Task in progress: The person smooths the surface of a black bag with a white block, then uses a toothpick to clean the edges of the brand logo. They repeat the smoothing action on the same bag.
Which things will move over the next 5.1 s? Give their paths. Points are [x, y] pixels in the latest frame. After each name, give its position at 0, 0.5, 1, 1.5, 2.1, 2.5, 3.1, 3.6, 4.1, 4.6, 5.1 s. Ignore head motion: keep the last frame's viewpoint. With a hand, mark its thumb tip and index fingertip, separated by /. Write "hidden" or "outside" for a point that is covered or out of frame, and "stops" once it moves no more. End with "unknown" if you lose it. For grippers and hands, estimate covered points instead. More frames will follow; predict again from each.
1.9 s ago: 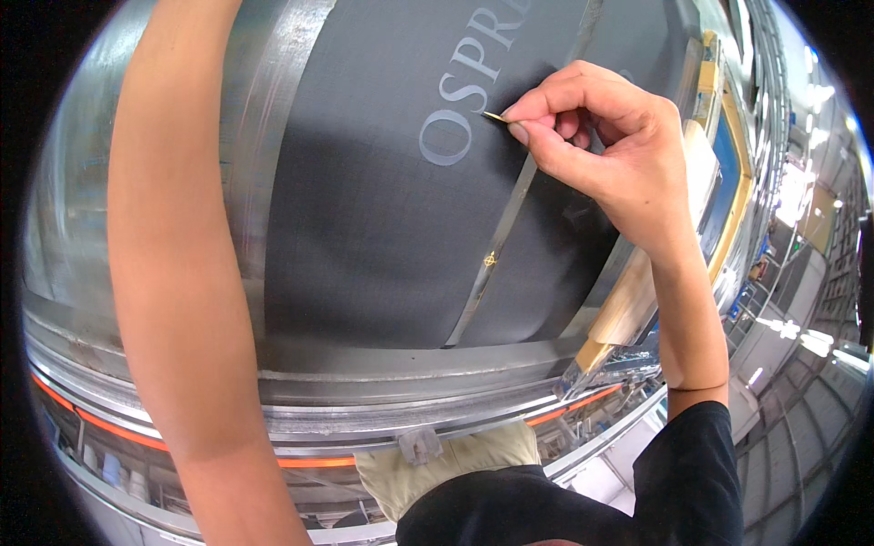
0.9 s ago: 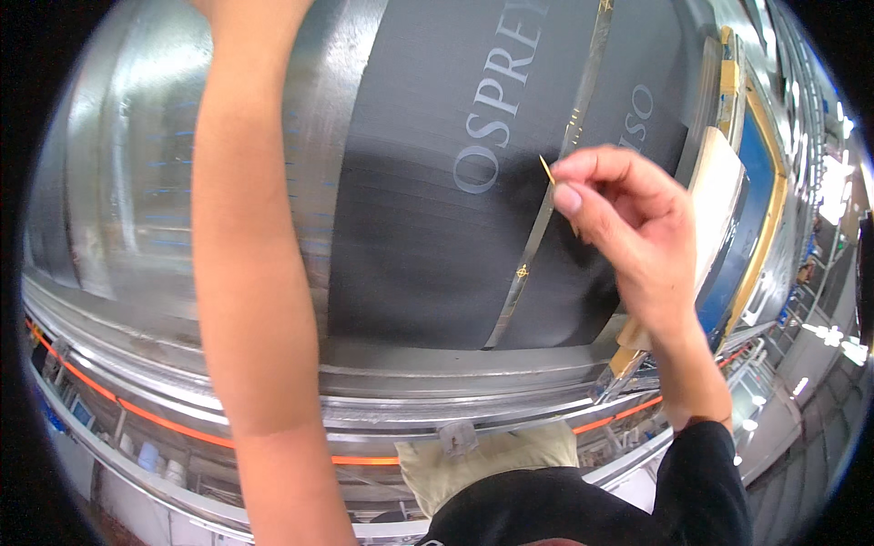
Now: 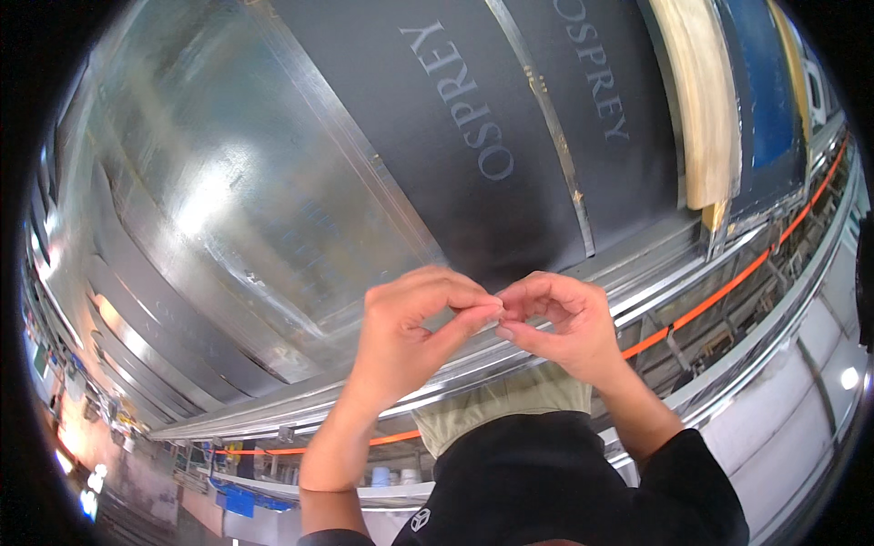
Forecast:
wooden toothpick: [500, 314] [537, 215] [521, 192] [511, 185] [501, 188] [499, 187] [499, 187] stops
left hand: [494, 312]/[493, 302] outside unknown
right hand: [504, 329]/[499, 297] [533, 232]/[543, 216] [522, 212]/[532, 197] [521, 208]/[527, 193] [509, 218]/[513, 205] [509, 212]/[511, 203] [511, 214]/[512, 202] [511, 214]/[512, 203] [509, 214]/[511, 203] [505, 214]/[509, 204] [509, 219]/[515, 210]

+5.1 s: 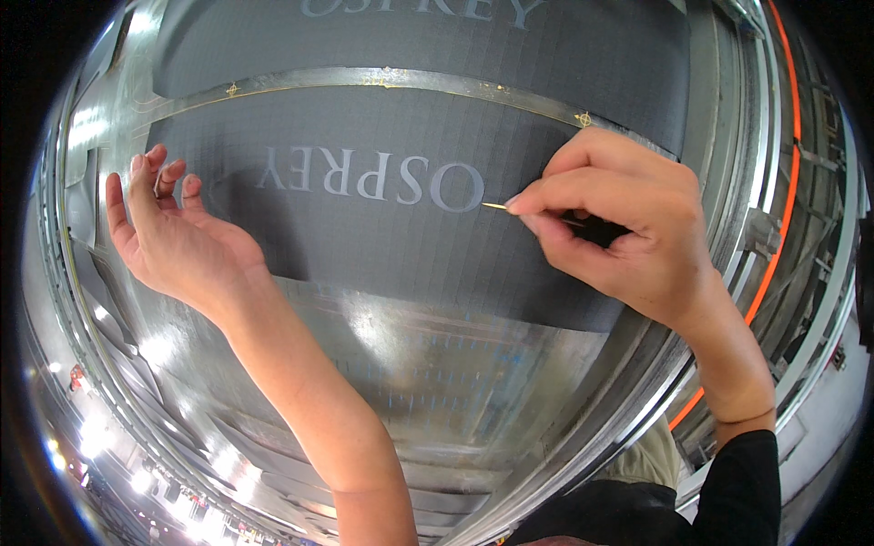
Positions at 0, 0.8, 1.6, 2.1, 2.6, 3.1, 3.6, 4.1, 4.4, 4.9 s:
wooden toothpick: [500, 206] [532, 267] [459, 234] [493, 215] [472, 244] [477, 241] [459, 158] [450, 159] stops
right hand: [545, 214]/[534, 203] [558, 257]/[565, 257] [500, 212]/[495, 205] [525, 199]/[523, 202] [515, 216]/[518, 225] [515, 213]/[517, 214] [510, 160]/[489, 148] [502, 163]/[476, 152] stops

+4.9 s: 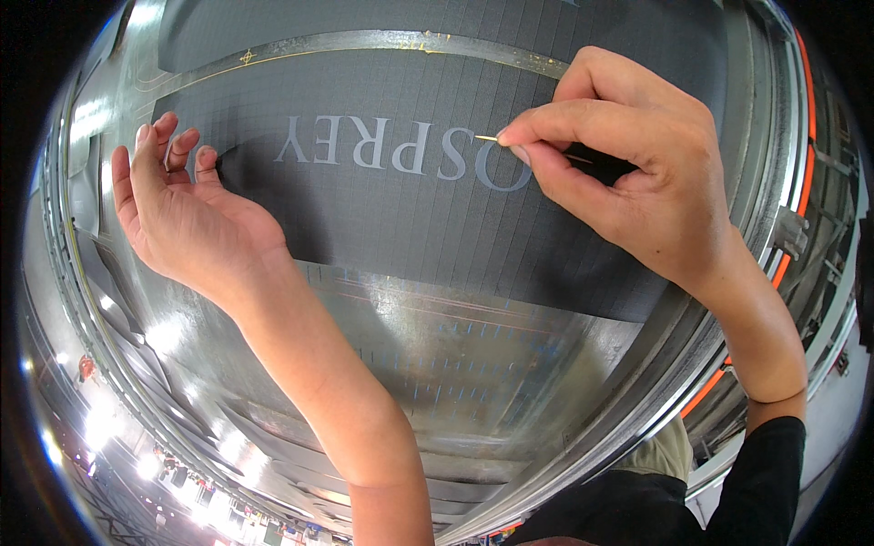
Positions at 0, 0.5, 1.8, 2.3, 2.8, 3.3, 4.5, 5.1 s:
wooden toothpick: [492, 138] [492, 139] [576, 189] [655, 92] [575, 262] [555, 295] [562, 171] [558, 172]
right hand: [545, 142]/[524, 132] [545, 143]/[523, 134] [593, 169]/[604, 165] [653, 111]/[635, 93] [616, 242]/[620, 238] [579, 287]/[596, 288] [601, 188]/[586, 170] [599, 190]/[582, 171]

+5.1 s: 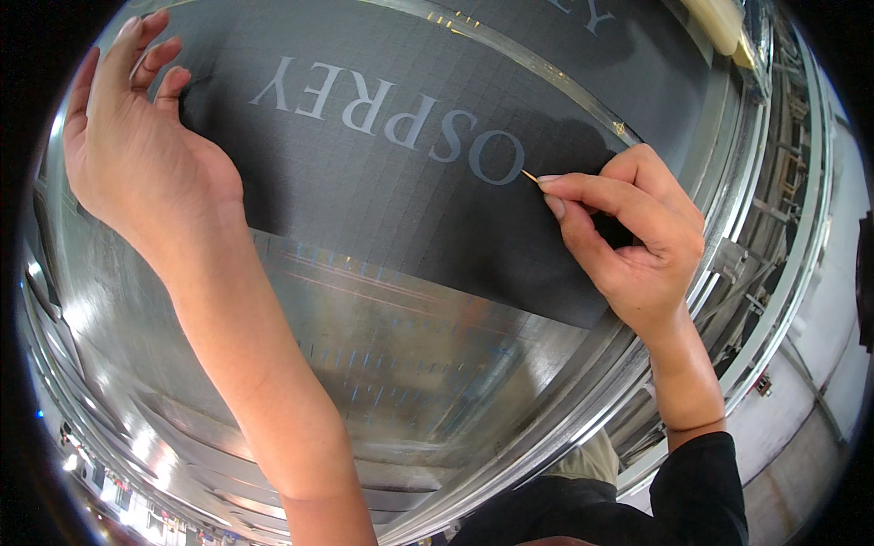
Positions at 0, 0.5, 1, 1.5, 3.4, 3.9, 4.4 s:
wooden toothpick: [533, 177] [668, 96] [596, 75] [536, 114] [525, 176] stops
right hand: [567, 201]/[559, 179] [669, 118]/[628, 75] [627, 93]/[610, 75] [584, 133]/[592, 113] [555, 199]/[551, 185] stops

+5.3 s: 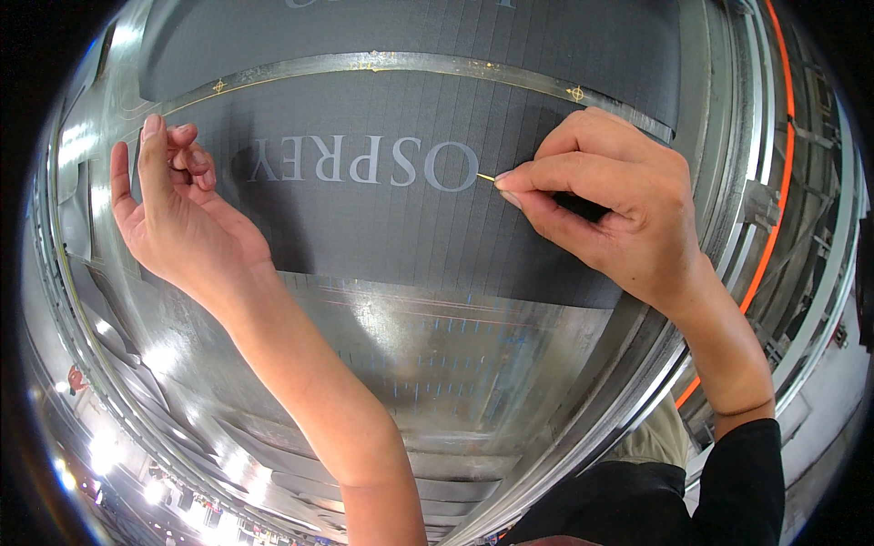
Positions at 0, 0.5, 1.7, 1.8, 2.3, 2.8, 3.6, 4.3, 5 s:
wooden toothpick: [490, 179] [493, 173] [490, 174] [491, 170] [424, 118] [436, 145] [435, 146] [435, 147] [485, 138]
left hand: [153, 122]/[128, 139] [153, 123]/[125, 143] [159, 127]/[131, 140] [159, 128]/[131, 142] [147, 129]/[123, 152] [150, 127]/[125, 150] [150, 128]/[124, 147] [149, 130]/[124, 148] [148, 135]/[124, 160]
right hand: [527, 193]/[517, 182] [532, 187]/[518, 174] [530, 187]/[516, 174] [530, 185]/[517, 172] [482, 125]/[455, 117] [483, 150]/[461, 141] unknown

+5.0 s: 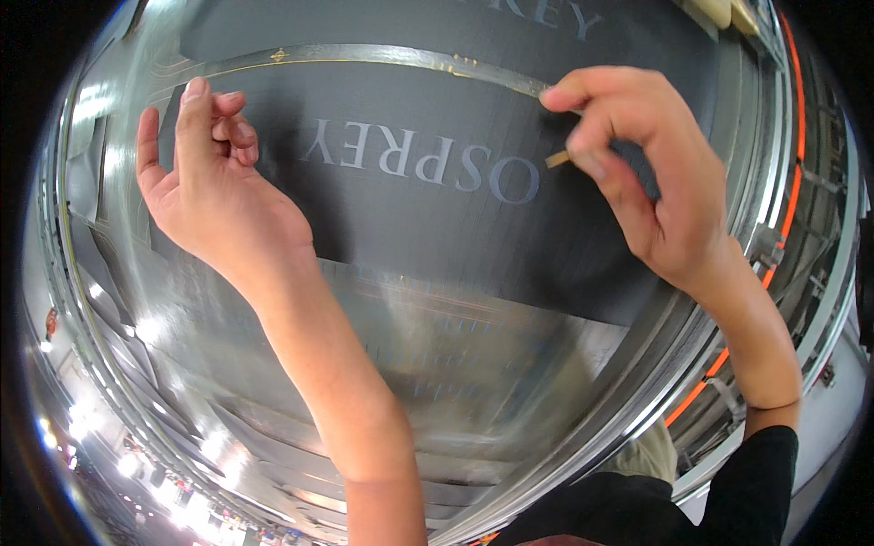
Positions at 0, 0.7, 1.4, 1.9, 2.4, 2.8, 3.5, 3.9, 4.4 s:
wooden toothpick: [560, 158] [577, 209] [700, 227] [754, 243] [612, 268] [632, 206] [638, 164] [654, 188] [678, 202]
black Osprey fabric bag panel: [411, 161] [411, 161] [400, 173] [390, 180] [378, 191] [391, 185] [384, 190] [402, 189] [402, 190]
left hand: [202, 84]/[160, 110] [206, 85]/[165, 106] [201, 101]/[159, 123] [138, 179]/[105, 213] [624, 422]/[620, 421] [611, 279]/[569, 247] [560, 294]/[467, 241] [505, 296]/[439, 260] [538, 322]/[521, 327]
right hand: [584, 151]/[579, 146] [572, 193]/[581, 194] [714, 217]/[707, 221] [752, 223]/[747, 232] [623, 259]/[609, 251] [637, 201]/[630, 191] [637, 142]/[619, 140] [657, 177]/[647, 167] [671, 201]/[669, 186]

